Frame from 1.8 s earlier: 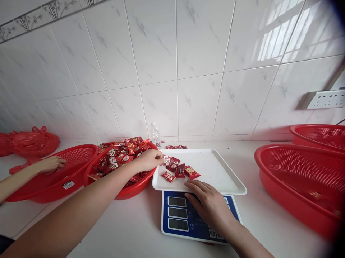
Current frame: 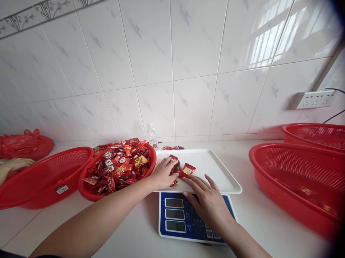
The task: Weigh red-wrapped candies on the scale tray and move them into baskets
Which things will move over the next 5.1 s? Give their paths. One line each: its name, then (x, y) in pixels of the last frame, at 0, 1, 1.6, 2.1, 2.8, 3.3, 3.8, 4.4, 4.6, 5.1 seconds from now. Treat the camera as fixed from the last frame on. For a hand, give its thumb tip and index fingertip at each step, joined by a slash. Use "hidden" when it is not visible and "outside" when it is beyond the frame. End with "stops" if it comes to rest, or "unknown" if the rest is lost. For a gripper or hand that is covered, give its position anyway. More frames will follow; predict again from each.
small orange-red candy: hidden hidden hidden (142, 160) (140, 153) hidden hidden (162, 175) stops
left hand: (178, 173)/(179, 162) (147, 170)/(151, 172) (149, 170)/(148, 176) (148, 166)/(147, 161) (143, 153)/(144, 153) (174, 176)/(173, 164) (187, 171)/(184, 163) (153, 157)/(156, 153) (145, 170)/(145, 159) (144, 172)/(145, 167)

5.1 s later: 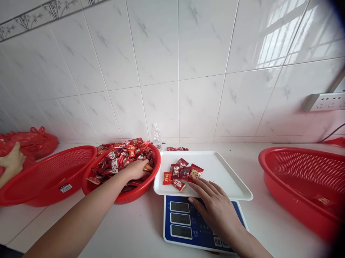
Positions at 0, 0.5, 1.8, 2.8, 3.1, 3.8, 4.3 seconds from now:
bunch of red-wrapped candies: (184, 171) (191, 175) (67, 174) hidden hidden (52, 181) (52, 181)
left hand: (148, 173)/(149, 168) (200, 176)/(195, 164) (77, 146)/(77, 151) (93, 142)/(100, 138) (100, 151)/(103, 150) (142, 185)/(154, 172) (146, 183)/(151, 180)
right hand: (190, 195)/(188, 182) (200, 187)/(197, 176) (202, 187)/(199, 180) (201, 187)/(198, 179) stops

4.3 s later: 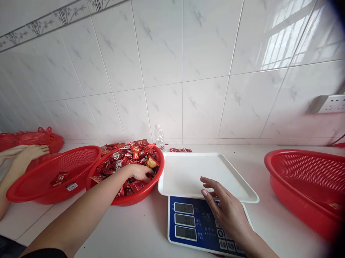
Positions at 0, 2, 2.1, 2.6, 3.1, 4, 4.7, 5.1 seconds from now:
red and yellow snack packet: hidden hidden hidden hidden hidden (182, 173) (180, 170) (201, 181)
left hand: (150, 184)/(155, 181) (151, 175)/(157, 163) (154, 177)/(157, 163) (154, 173)/(155, 169) (158, 146)/(156, 149) (193, 178)/(186, 161) (182, 166)/(183, 154) (203, 177)/(193, 162)
right hand: (204, 189)/(200, 180) (203, 190)/(198, 181) (204, 190)/(199, 180) (203, 189)/(198, 180) (203, 190)/(197, 180) (199, 191)/(193, 181) (199, 192)/(193, 183) (206, 194)/(201, 185)

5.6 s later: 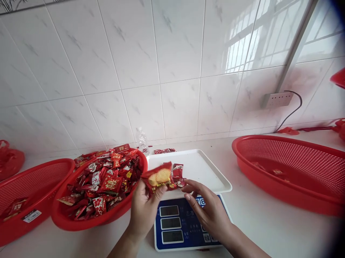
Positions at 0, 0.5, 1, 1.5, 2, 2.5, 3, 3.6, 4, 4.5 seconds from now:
long dark red candy: (175, 185) (175, 185) (177, 184) (175, 176) (196, 158) hidden hidden hidden hidden hidden
red and yellow snack packet: (160, 177) (164, 174) (156, 170) (155, 175) (156, 174) (156, 174) (155, 172) (162, 166) (205, 139) hidden
left hand: (165, 184)/(161, 175) (157, 181)/(154, 169) (164, 185)/(162, 170) (157, 183)/(152, 169) (157, 184)/(152, 169) (154, 184)/(147, 169) (150, 184)/(142, 168) (151, 184)/(143, 169) (153, 184)/(144, 168) (154, 184)/(146, 169)
right hand: (187, 195)/(184, 182) (184, 189)/(180, 180) (182, 190)/(177, 179) (174, 181)/(169, 161) (197, 157)/(195, 146) (239, 151)/(241, 142) (151, 176)/(153, 157) (164, 170)/(162, 158) (199, 141)/(206, 133) (241, 151)/(245, 139)

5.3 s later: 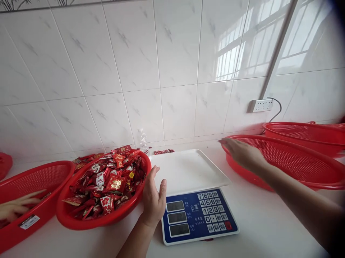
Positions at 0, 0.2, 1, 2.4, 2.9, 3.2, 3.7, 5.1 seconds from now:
large glossy red packet: hidden hidden hidden hidden hidden hidden (147, 150) (176, 162)
right hand: (223, 144)/(218, 144) (216, 158)/(215, 150) (185, 185)/(179, 179) (186, 184)/(181, 179) (185, 185)/(180, 180) (186, 185)/(180, 180) (186, 185)/(180, 180) (183, 187)/(178, 178)

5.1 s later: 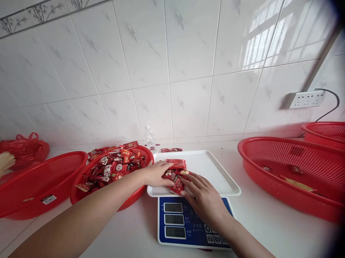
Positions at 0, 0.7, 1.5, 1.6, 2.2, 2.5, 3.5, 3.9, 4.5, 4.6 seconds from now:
large glossy red packet: (176, 164) (176, 164) (181, 162) (180, 161) (182, 180) (199, 180) (212, 179) (191, 211) (200, 195) (201, 194)
dark red rectangular candy packet: (177, 184) (175, 181) (175, 181) (175, 181) (177, 181) (178, 181) (173, 176) stops
left hand: (174, 182)/(174, 164) (146, 163)/(147, 164) (178, 166)/(183, 159) (176, 163)/(181, 161) (177, 178)/(182, 172) (187, 186)/(187, 171) (177, 161)/(179, 162) (188, 212)/(192, 217) (131, 165)/(134, 161) (129, 164)/(133, 161)
right hand: (183, 189)/(179, 179) (183, 189)/(180, 181) (186, 185)/(184, 180) (187, 184)/(185, 181) (191, 189)/(188, 166) (205, 176)/(196, 170) (213, 171)/(205, 169) (188, 215)/(171, 196) (200, 190)/(189, 184) (200, 190)/(189, 183)

